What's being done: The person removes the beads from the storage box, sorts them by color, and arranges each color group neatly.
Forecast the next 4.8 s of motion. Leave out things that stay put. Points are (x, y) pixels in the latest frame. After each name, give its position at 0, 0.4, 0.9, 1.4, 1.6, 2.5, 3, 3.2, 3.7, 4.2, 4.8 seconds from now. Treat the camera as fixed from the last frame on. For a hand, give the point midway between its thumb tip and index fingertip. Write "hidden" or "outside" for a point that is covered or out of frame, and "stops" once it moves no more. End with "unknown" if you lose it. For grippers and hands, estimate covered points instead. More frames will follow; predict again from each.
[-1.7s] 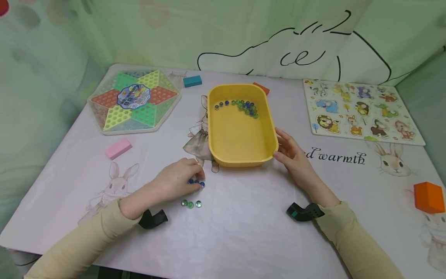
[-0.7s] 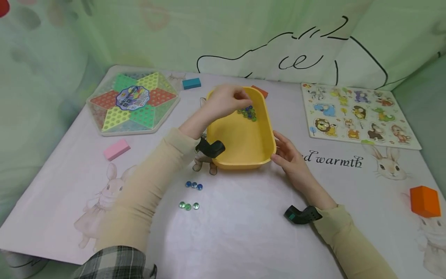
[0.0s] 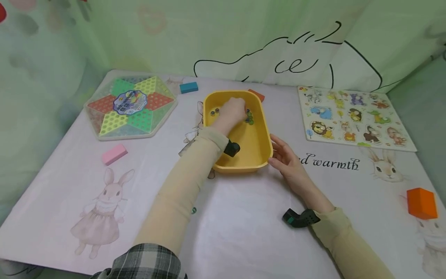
green glass bead: hidden hidden hidden (230, 137) (221, 161) (198, 210) (197, 212) stops
left hand: (253, 114) (252, 115) (250, 120) (239, 139) (231, 161) (208, 209) (207, 212) (208, 213) (207, 215) (208, 214) (223, 156)

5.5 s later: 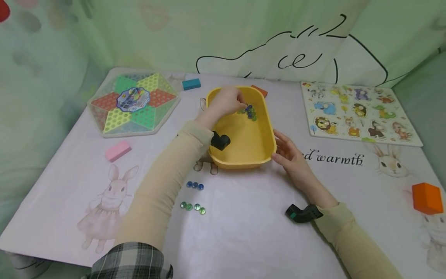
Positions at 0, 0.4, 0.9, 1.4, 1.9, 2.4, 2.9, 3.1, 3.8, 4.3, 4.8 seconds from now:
green glass bead: hidden hidden hidden (240, 110) (224, 158) (209, 208) stops
left hand: (254, 107) (250, 110) (247, 110) (249, 112) (235, 158) (220, 209) (218, 211) (219, 212) (223, 211) (247, 143) (266, 103)

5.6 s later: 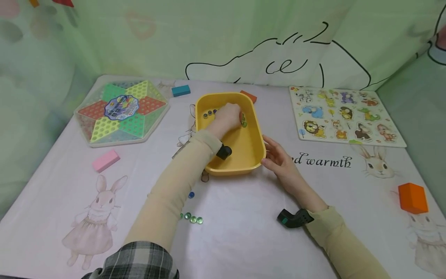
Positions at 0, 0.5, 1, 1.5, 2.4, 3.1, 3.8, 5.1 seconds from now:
blue glass bead: hidden hidden (216, 137) (196, 182) (197, 194) stops
left hand: (248, 123) (246, 118) (226, 138) (207, 182) (208, 196) (212, 184) (252, 132) (253, 128)

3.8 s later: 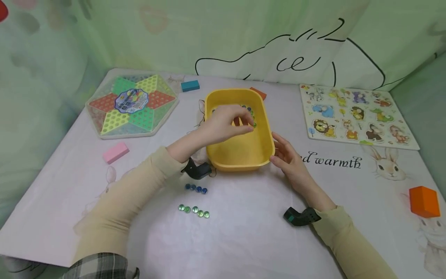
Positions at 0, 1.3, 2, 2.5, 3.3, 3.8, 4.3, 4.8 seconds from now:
green glass bead: (254, 125) hidden (261, 119) (255, 131) (218, 201) (213, 213) stops
left hand: (263, 130) (262, 125) (271, 121) (264, 133) (227, 202) (221, 214) (221, 214) (226, 211)

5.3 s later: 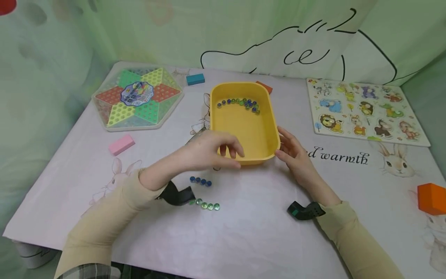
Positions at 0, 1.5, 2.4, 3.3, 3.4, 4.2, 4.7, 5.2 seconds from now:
green glass bead: hidden hidden hidden (228, 145) (225, 153) (223, 207) stops
left hand: (251, 161) (257, 107) (255, 110) (238, 146) (235, 154) (232, 206) (233, 209) (244, 195)

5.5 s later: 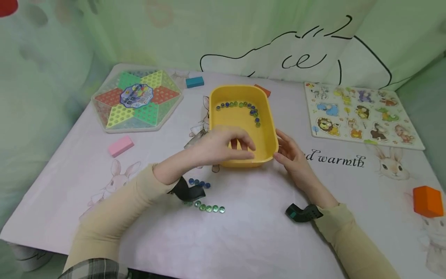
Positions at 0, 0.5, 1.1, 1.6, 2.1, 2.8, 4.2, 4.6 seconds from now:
green glass bead: (258, 124) (258, 124) (258, 124) hidden hidden (259, 148) (229, 209) (229, 209)
left hand: (263, 154) (274, 113) (269, 123) (268, 128) (265, 127) (267, 149) (238, 210) (237, 211)

